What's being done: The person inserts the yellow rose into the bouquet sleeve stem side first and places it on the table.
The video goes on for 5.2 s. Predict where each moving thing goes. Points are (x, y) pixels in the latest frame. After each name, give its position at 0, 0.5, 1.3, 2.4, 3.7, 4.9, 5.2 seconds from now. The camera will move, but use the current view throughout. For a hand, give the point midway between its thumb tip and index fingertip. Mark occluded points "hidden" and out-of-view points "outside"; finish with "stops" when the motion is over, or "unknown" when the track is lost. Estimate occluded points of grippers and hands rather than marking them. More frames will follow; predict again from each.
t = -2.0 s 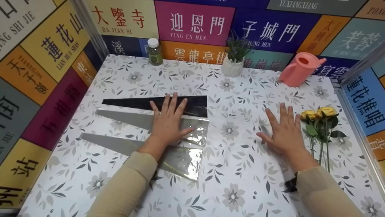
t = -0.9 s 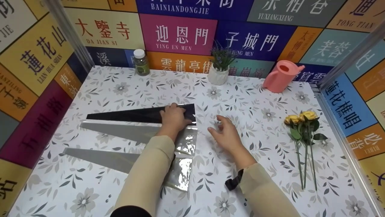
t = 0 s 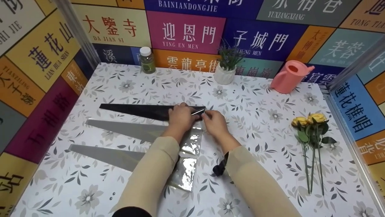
black bouquet sleeve: (156, 112) (163, 112) (171, 114) (172, 114) stops
left hand: (201, 111) (207, 108) (215, 103) (211, 112) (217, 111) stops
right hand: (207, 110) (211, 110) (219, 113) (225, 112) (326, 131) (323, 145) (326, 141)

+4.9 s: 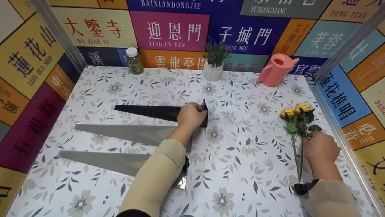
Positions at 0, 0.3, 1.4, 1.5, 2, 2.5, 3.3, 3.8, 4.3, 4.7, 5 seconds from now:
black bouquet sleeve: (164, 113) (164, 113) (165, 113) (166, 113) (166, 112) (166, 113) (173, 116) (175, 110) (174, 111) (172, 118) (172, 117)
yellow rose: (306, 128) (308, 127) (286, 86) (277, 85) (250, 82) (240, 84) (239, 93) (240, 95) (244, 96) (238, 99) (237, 99)
left hand: (208, 108) (208, 108) (211, 108) (211, 108) (211, 108) (212, 109) (215, 108) (216, 104) stops
right hand: (310, 134) (313, 130) (285, 87) (275, 87) (249, 85) (240, 86) (237, 97) (235, 97) (238, 96) (234, 98) (233, 98)

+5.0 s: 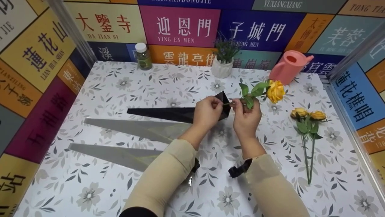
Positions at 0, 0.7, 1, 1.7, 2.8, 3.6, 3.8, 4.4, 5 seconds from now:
black bouquet sleeve: (180, 114) (184, 108) (186, 105) (182, 113) (180, 112) (178, 110) (178, 109) (178, 108) (181, 105)
yellow rose: (247, 97) (241, 102) (238, 103) (237, 100) (230, 102) (223, 101) (222, 100) (223, 102) (225, 103)
right hand: (243, 96) (245, 95) (246, 95) (260, 91) (257, 94) (248, 101) (246, 101) (245, 103) (240, 103)

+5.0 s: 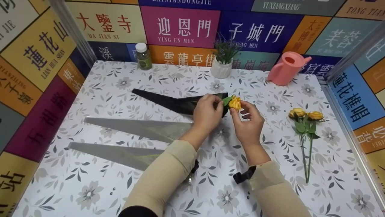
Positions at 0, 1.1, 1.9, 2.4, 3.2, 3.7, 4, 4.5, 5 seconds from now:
black bouquet sleeve: (180, 105) (179, 106) (176, 107) (178, 106) (175, 106) (169, 108) (166, 107) stops
yellow rose: (224, 102) (227, 105) (196, 106) (195, 107) (199, 107) (192, 109) (189, 109) (185, 107) (185, 105)
left hand: (225, 99) (226, 100) (226, 101) (227, 100) (204, 101) (196, 107) (194, 107) (190, 105) (194, 122)
right hand: (239, 103) (233, 105) (226, 109) (225, 109) (228, 112) (224, 109) (222, 111) stops

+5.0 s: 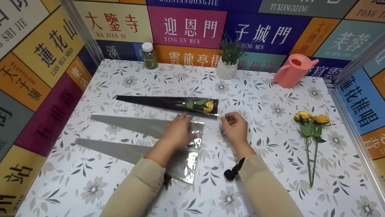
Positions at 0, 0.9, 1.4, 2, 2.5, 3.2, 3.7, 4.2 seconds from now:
grey translucent bouquet sleeve: (149, 127) (154, 132) (163, 131) (162, 131) (165, 131) stops
left hand: (198, 122) (204, 132) (212, 125) (216, 127) (211, 128) (212, 132) stops
right hand: (227, 114) (215, 132) (218, 133) (216, 135) (217, 135) (224, 132) (237, 126) (319, 134)

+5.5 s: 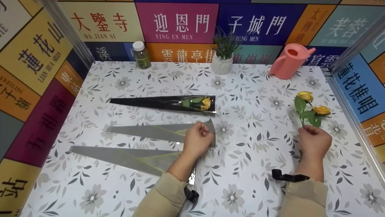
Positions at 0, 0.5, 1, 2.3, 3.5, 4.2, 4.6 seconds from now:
yellow rose: (301, 118) (297, 105) (277, 104) (249, 114) (234, 120) (233, 122) (232, 124)
right hand: (304, 124) (293, 111) (273, 107) (241, 115) (228, 121) (231, 118) (239, 117)

